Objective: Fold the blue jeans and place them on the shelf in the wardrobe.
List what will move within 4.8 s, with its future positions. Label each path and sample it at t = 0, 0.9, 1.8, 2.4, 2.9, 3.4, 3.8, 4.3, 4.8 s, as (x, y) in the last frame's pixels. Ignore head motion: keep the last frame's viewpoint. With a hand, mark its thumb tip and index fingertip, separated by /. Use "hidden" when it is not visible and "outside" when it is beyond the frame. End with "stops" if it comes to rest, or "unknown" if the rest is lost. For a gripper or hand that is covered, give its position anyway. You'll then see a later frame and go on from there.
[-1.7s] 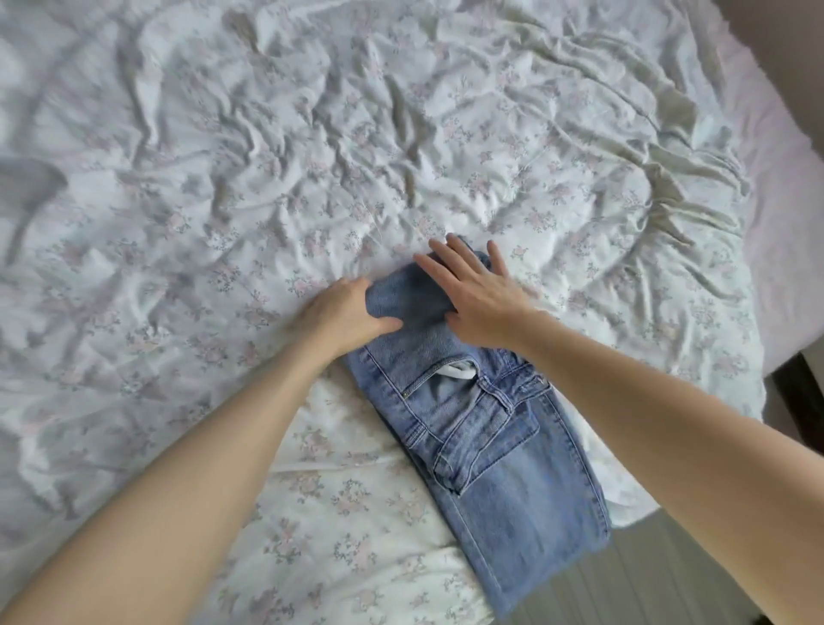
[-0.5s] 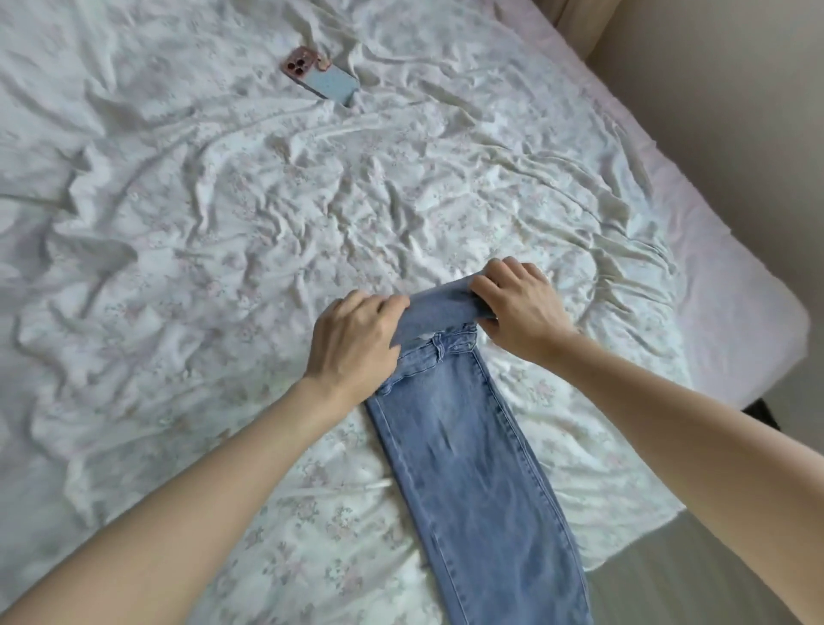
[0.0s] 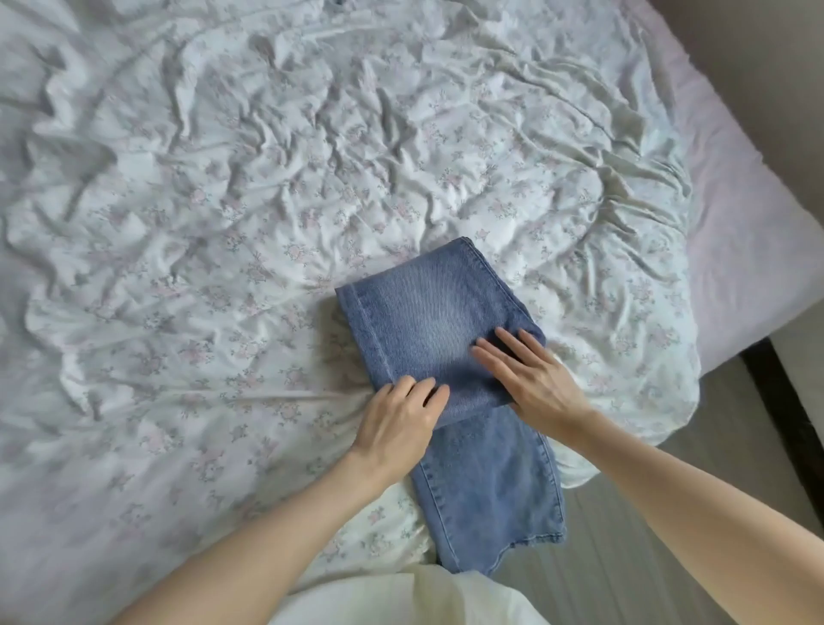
blue jeans: (451, 374) (454, 386) (412, 260) (413, 307) (411, 310) (413, 314) (371, 294) (378, 299) (371, 300)
left hand: (415, 445)/(434, 399) (397, 320)/(373, 287) (328, 179)/(339, 154) (408, 429)/(404, 390) (410, 286)/(413, 248) (424, 255)/(416, 214) (324, 257)/(310, 253) (375, 289)/(361, 239) (344, 268)/(309, 222)
right hand: (522, 411)/(486, 354) (433, 296)/(408, 258) (446, 173)/(435, 138) (477, 404)/(462, 368) (421, 364)/(433, 329) (449, 355)/(493, 359) (424, 307)/(470, 274) (427, 303)/(448, 283) (431, 304)/(466, 287)

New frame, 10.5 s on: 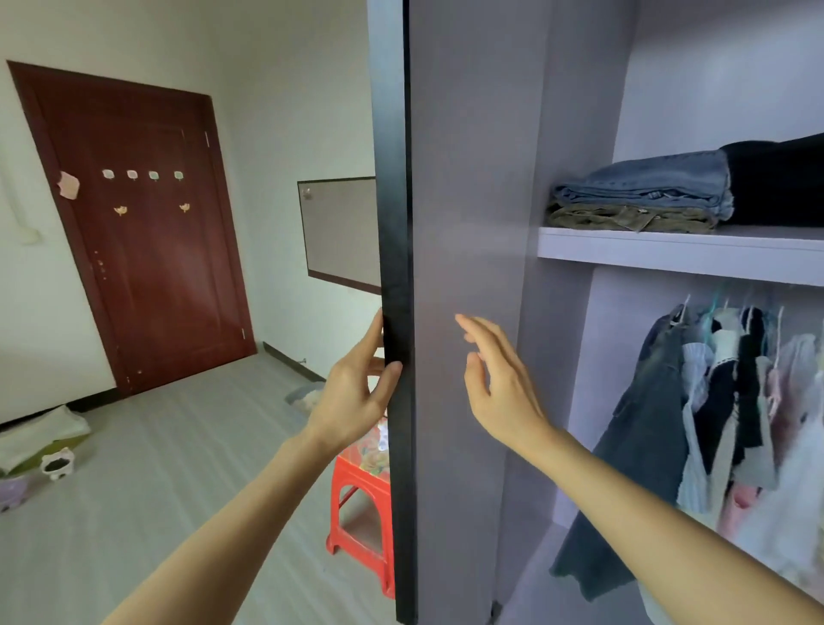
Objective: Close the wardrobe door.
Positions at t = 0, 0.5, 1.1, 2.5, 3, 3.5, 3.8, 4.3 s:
white wardrobe door with black edge handle: (457, 290) (626, 276) (655, 237) (800, 190) (800, 190) (800, 190) (767, 167) (753, 178)
left hand: (400, 358)/(392, 301) (671, 382)/(702, 316) (725, 347)/(769, 295) unknown
right hand: (468, 351)/(454, 314) (730, 333)/(754, 272) (806, 331)/(813, 275) unknown

